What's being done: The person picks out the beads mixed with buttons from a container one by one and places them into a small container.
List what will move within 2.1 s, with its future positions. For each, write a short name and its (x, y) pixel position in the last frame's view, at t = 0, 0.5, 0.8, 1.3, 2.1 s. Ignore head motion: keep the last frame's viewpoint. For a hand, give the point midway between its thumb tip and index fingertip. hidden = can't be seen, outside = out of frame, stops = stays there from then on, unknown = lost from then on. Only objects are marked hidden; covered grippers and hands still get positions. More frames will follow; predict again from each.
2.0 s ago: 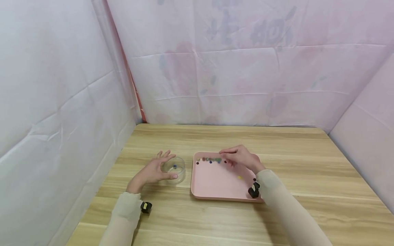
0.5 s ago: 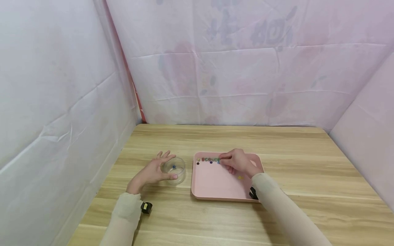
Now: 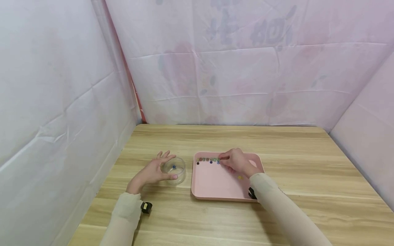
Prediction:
green glass bead: (218, 160) (218, 160) (217, 159) (214, 155) (184, 154)
right hand: (223, 163) (222, 162) (221, 161) (218, 157) (189, 156)

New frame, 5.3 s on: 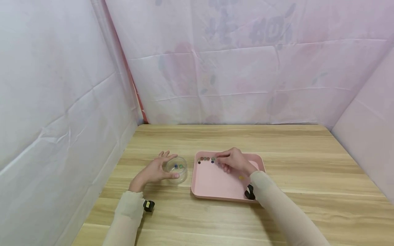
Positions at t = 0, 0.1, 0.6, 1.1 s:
green glass bead: (216, 158) (215, 156) (204, 151) (188, 154)
right hand: (219, 160) (219, 158) (209, 153) (191, 155)

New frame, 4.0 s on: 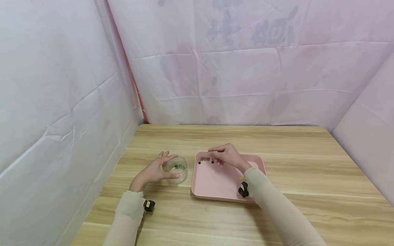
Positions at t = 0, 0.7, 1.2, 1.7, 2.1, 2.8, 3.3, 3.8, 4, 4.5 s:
pale green glass bead: hidden (213, 159) (213, 159) (213, 158) (213, 158) (210, 156) (207, 154) (198, 152) (193, 153) (184, 157)
right hand: (213, 154) (217, 155) (217, 160) (217, 161) (217, 162) (215, 159) (211, 156) (201, 154) (196, 154) (188, 158)

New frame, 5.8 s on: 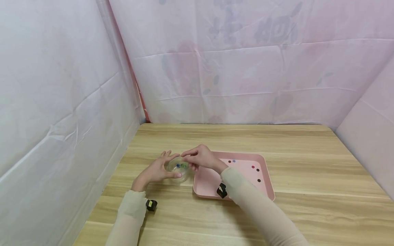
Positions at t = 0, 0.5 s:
right hand: (185, 160) (193, 156)

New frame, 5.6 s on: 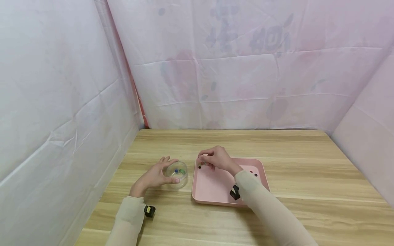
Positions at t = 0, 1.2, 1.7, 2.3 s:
grayish glass bead: (199, 156) (184, 162) (182, 164) hidden
right hand: (203, 158) (187, 163) stops

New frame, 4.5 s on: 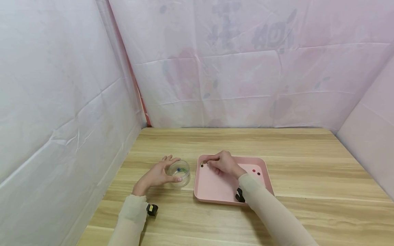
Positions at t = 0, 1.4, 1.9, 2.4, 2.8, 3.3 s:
grayish glass bead: (207, 162) (208, 161) (207, 159) (205, 156) (203, 155) (198, 154)
right hand: (211, 164) (211, 165) (210, 163) (208, 159) (205, 158) (201, 155)

